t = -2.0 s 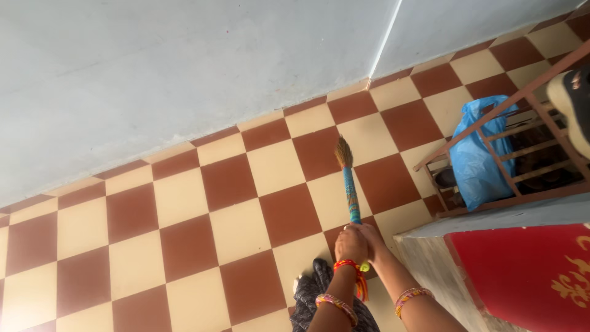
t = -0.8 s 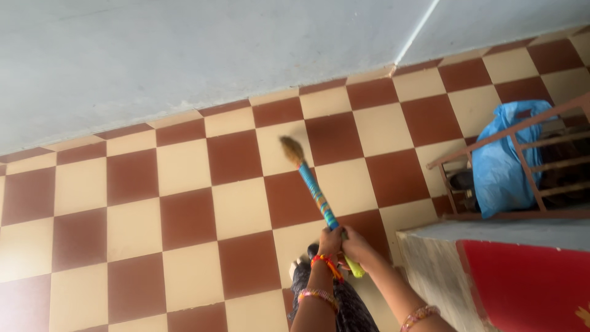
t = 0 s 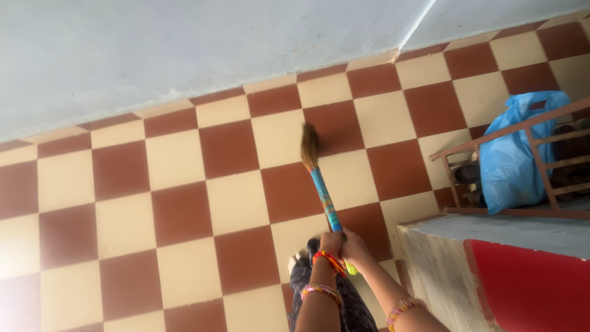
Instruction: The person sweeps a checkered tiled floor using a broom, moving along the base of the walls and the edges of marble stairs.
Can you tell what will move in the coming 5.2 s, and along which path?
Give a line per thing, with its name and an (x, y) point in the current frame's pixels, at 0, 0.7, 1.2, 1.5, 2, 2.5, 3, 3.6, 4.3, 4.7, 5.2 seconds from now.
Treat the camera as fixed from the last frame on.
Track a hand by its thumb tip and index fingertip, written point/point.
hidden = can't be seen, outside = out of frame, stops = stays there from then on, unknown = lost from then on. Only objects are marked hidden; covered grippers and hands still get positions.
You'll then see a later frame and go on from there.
grass broom with blue handle: (321, 187) (330, 165) (325, 168) (289, 161) (308, 138) (310, 146) (249, 161) (296, 133) (232, 146) (215, 149) (259, 134)
left hand: (345, 223)/(344, 235) (347, 213)/(344, 215) (342, 202)/(340, 209) (316, 187)/(321, 196) (333, 184)/(329, 192) (333, 180)/(333, 183) (283, 184)/(287, 192) (314, 178)/(309, 181) (263, 170)/(264, 174) (261, 177)/(264, 183) (288, 163)/(289, 170)
right hand: (336, 245)/(335, 234) (335, 225)/(337, 217) (334, 216)/(334, 213) (313, 206)/(312, 207) (327, 198)/(326, 191) (324, 191)/(323, 188) (278, 195)/(277, 198) (301, 182)/(300, 177) (261, 181)/(261, 183) (256, 184)/(256, 182) (276, 172)/(277, 172)

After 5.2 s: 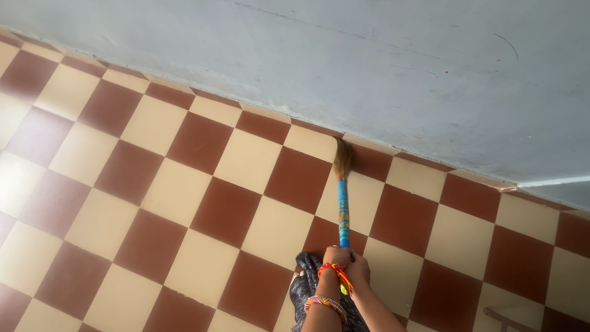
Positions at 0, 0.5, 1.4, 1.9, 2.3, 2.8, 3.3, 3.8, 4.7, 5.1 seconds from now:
grass broom with blue handle: (343, 203) (299, 194) (322, 198) (257, 200) (242, 191) (266, 176) (221, 186) (263, 153) (211, 177) (242, 150)
left hand: (354, 247)/(350, 252) (323, 234)/(323, 240) (330, 240)/(326, 244) (286, 236)/(285, 243) (275, 233)/(276, 237) (284, 208)/(287, 209) (257, 211)/(252, 211) (288, 190)/(287, 188) (246, 197)/(244, 196) (268, 182)/(262, 178)
right hand: (341, 254)/(340, 251) (314, 248)/(315, 247) (318, 249)/(317, 245) (277, 244)/(274, 242) (264, 240)/(265, 238) (282, 217)/(282, 217) (258, 220)/(259, 216) (283, 193)/(282, 193) (252, 203)/(252, 199) (269, 186)/(267, 186)

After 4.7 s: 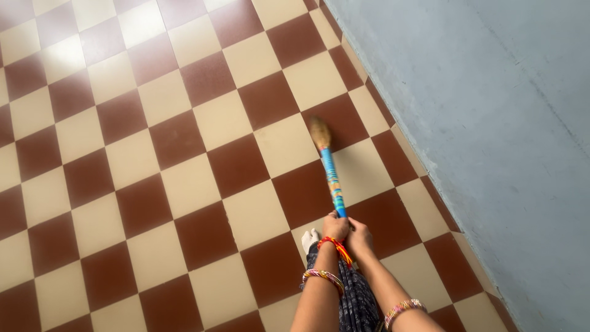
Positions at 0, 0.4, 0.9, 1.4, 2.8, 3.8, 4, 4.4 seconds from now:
grass broom with blue handle: (331, 173) (371, 173) (321, 166) (303, 140) (283, 146) (290, 231) (293, 215) (277, 226)
left hand: (345, 216)/(341, 210) (369, 217)/(364, 207) (333, 200)/(332, 197) (324, 170)/(319, 171) (317, 169)/(325, 173) (337, 222)/(344, 228) (342, 213)/(348, 217) (328, 224)/(335, 225)
right hand: (344, 225)/(344, 219) (367, 222)/(364, 219) (333, 209)/(330, 211) (321, 182)/(322, 186) (320, 173)/(321, 171) (348, 244)/(339, 230) (348, 231)/(342, 217) (342, 242)/(329, 228)

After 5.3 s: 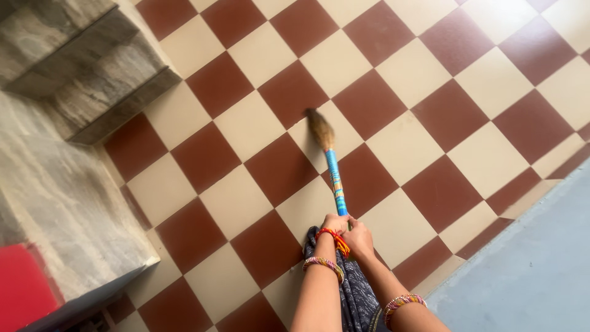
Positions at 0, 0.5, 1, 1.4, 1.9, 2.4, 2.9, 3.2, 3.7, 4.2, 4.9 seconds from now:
grass broom with blue handle: (334, 171) (304, 165) (255, 194) (291, 162) (308, 126) (235, 189) (280, 136) (260, 130) (198, 210) (238, 142) (175, 198)
left hand: (351, 214)/(349, 222) (331, 207)/(335, 211) (294, 213)/(300, 217) (328, 197)/(326, 204) (333, 175)/(335, 181) (281, 188)/(288, 194) (309, 174)/(310, 182) (294, 169)/(295, 176) (238, 193)/(246, 199) (267, 177)/(267, 180) (223, 190)/(227, 196)
right hand: (339, 227)/(348, 216) (326, 227)/(334, 211) (295, 234)/(296, 216) (321, 214)/(327, 199) (326, 192)/(334, 174) (293, 201)/(285, 191) (304, 188)/(310, 174) (293, 190)/(295, 168) (255, 205)/(249, 199) (260, 194)/(268, 184) (231, 199)/(221, 190)

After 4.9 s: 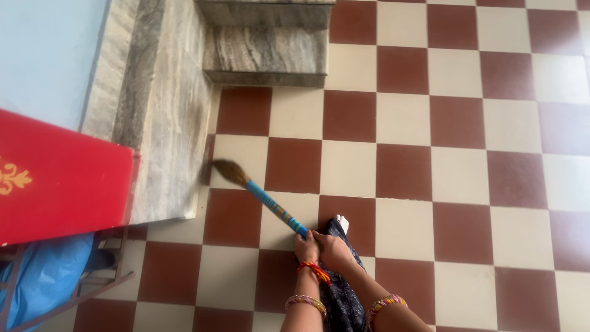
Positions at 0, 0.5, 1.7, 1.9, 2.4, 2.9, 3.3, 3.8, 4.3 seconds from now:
grass broom with blue handle: (269, 202) (313, 165) (277, 156) (303, 137) (334, 129) (285, 141) (342, 129) (370, 96) (366, 113)
left hand: (309, 225)/(306, 229) (333, 212)/(327, 213) (312, 182)/(308, 188) (327, 179)/(322, 182) (342, 180)/(334, 177) (318, 179)/(306, 180) (351, 174)/(345, 174) (364, 155)/(352, 143) (369, 159)/(362, 158)
right hand: (320, 248)/(314, 229) (325, 226)/(330, 220) (318, 194)/(313, 185) (328, 191)/(329, 182) (334, 192)/(343, 181) (320, 186)/(319, 175) (343, 179)/(351, 176) (354, 164)/(363, 159) (364, 157)/(372, 158)

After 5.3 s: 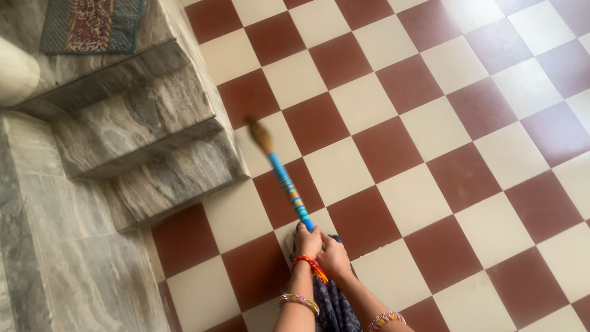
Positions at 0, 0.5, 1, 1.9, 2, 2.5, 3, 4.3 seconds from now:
grass broom with blue handle: (284, 180) (299, 173) (325, 146) (292, 150) (301, 144) (308, 108) (255, 126) (244, 102)
left hand: (318, 226)/(308, 224) (323, 218)/(316, 219) (330, 204)/(318, 194) (315, 197)/(307, 197) (321, 193)/(314, 193) (321, 165)/(308, 160) (288, 159)/(282, 164) (274, 139)/(270, 143)
right hand: (315, 246)/(319, 231) (312, 230)/(320, 221) (317, 218)/(329, 205) (307, 207)/(313, 201) (312, 202)/(317, 197) (310, 174)/(321, 163) (282, 166)/(286, 156) (265, 140)/(272, 133)

